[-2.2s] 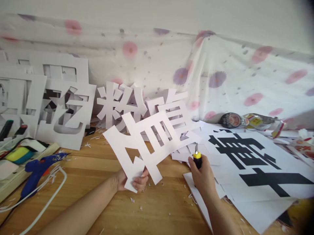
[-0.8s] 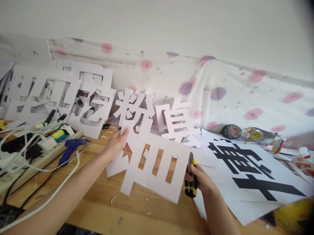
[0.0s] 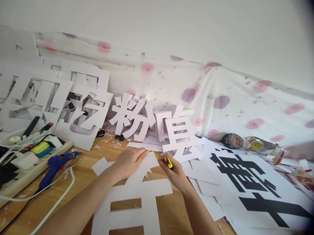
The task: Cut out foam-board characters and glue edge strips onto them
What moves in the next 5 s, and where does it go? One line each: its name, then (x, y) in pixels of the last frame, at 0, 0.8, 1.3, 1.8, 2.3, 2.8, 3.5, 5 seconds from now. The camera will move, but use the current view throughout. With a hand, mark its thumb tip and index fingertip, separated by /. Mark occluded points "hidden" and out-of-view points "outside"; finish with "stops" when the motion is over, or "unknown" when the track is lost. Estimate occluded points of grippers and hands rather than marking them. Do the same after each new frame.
white foam-board character 县: (132, 196) (146, 175) (148, 173) (148, 173) (148, 173) (137, 165) (158, 148) (154, 139)
yellow and black utility knife: (168, 163) (166, 160) (166, 158) (167, 155) (170, 150) (180, 152) (186, 145) (173, 173)
left hand: (148, 152)/(142, 161) (157, 141)/(149, 151) (156, 141)/(149, 151) (157, 142)/(150, 153) (159, 143)/(151, 153) (124, 121)/(124, 131) (145, 154)/(151, 149) (164, 162)/(160, 164)
right hand: (162, 161)/(161, 164) (165, 161)/(166, 161) (167, 159)/(165, 158) (166, 156)/(165, 156) (166, 149)/(170, 153) (171, 143)/(170, 150) (178, 144)/(177, 143) (175, 171)/(174, 172)

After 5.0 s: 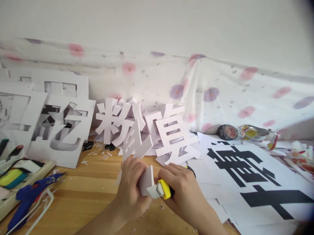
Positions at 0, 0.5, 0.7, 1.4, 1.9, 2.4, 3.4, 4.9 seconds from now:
white foam-board character 县: (138, 151) (138, 152) (138, 150) (139, 149) (139, 148) (141, 149) (121, 161) (139, 184)
yellow and black utility knife: (163, 189) (163, 180) (162, 178) (164, 179) (164, 172) (171, 162) (170, 152) (182, 191)
left hand: (151, 178)/(147, 181) (149, 180)/(148, 181) (149, 179)/(148, 180) (150, 183)/(151, 183) (149, 181)/(149, 179) (150, 186)/(149, 185) (88, 148)/(99, 142) (104, 162)/(104, 161)
right hand: (165, 186)/(164, 188) (161, 172)/(164, 179) (162, 172)/(163, 178) (164, 174)/(163, 178) (165, 169)/(163, 171) (169, 163)/(169, 164) (170, 149)/(171, 147) (170, 163)/(171, 165)

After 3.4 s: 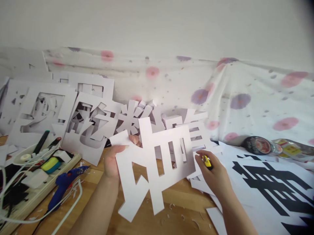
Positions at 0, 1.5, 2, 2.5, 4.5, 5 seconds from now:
white foam-board character 县: (155, 163) (161, 183) (119, 199) hidden (138, 184) (154, 231)
white foam-board character 县: (196, 131) (196, 131) (196, 131) (196, 131) (199, 146) (173, 180)
yellow and black utility knife: (207, 161) (232, 219) hidden outside outside outside
left hand: (124, 146)/(133, 142) (128, 161)/(128, 160) (94, 172)/(94, 173) unknown
right hand: (197, 157)/(197, 155) (198, 172)/(197, 174) (254, 227)/(248, 223) (255, 222)/(251, 221) (215, 161)/(217, 159) (202, 198)/(204, 202)

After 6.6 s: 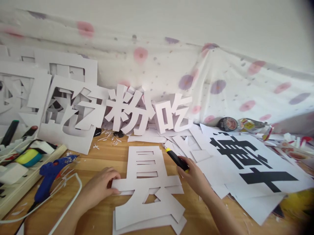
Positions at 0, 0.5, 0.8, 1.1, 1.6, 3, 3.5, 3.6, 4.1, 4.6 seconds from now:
white foam-board character 县: (149, 199) (149, 199) (149, 199) (148, 190) (147, 177) (150, 146) stops
white foam-board character 县: (147, 184) (148, 184) (148, 184) (149, 186) (148, 174) (151, 142) stops
yellow and black utility knife: (177, 159) (178, 148) (179, 151) (178, 147) stops
left hand: (117, 189)/(120, 182) (118, 193)/(126, 182) (116, 192)/(125, 182) (116, 191)/(123, 181) (114, 181)/(119, 172) (121, 147)/(120, 151) (122, 146)/(121, 151) (122, 146)/(121, 151) (129, 152)/(122, 149) (130, 152)/(122, 150)
right hand: (180, 166)/(179, 157) (180, 155)/(182, 149) (182, 157)/(183, 150) (182, 193)/(174, 178) (181, 180)/(177, 173) (176, 153)/(175, 147) (175, 151)/(176, 148) (175, 151)/(176, 150) (174, 151)/(176, 151) (178, 150)/(179, 152)

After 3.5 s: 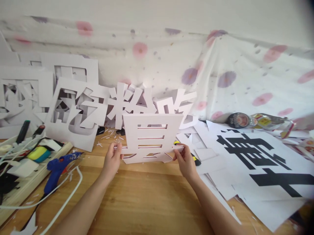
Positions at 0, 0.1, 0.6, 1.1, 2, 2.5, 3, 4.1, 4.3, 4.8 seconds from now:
white foam-board character 县: (150, 142) (150, 142) (150, 142) (150, 144) (150, 156) (151, 156) (152, 154) stops
white foam-board character 县: (150, 140) (150, 140) (150, 140) (150, 142) (150, 154) (151, 154) (152, 153) stops
left hand: (121, 144)/(121, 149) (121, 144)/(121, 149) (129, 150)/(122, 146) (129, 150)/(121, 148) (130, 158)/(124, 149) (130, 161)/(126, 151) (130, 160)/(127, 150) (129, 159)/(126, 149) stops
right hand: (176, 149)/(177, 147) (176, 149)/(177, 148) (175, 149)/(177, 149) (178, 148)/(179, 150) (176, 153)/(178, 158) (178, 153)/(180, 159) (177, 153)/(181, 158) (176, 152)/(179, 157) (176, 153)/(179, 158) (178, 151)/(179, 155)

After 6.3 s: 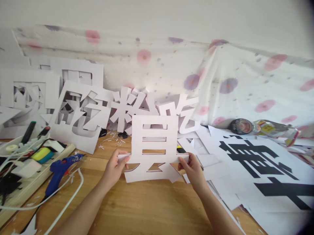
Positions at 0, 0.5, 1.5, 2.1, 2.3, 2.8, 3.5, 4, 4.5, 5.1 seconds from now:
white foam-board character 县: (154, 151) (152, 170) (149, 176) (154, 159) stops
white foam-board character 县: (154, 149) (156, 151) (159, 153) (154, 157) stops
right hand: (180, 156)/(181, 156) (189, 157)/(193, 162) (191, 155)/(191, 160) (184, 158)/(185, 152) (186, 157)/(185, 155) (185, 158)/(184, 155) (184, 159)/(182, 157) (184, 158)/(182, 157) (185, 158)/(183, 156) (187, 158)/(186, 155)

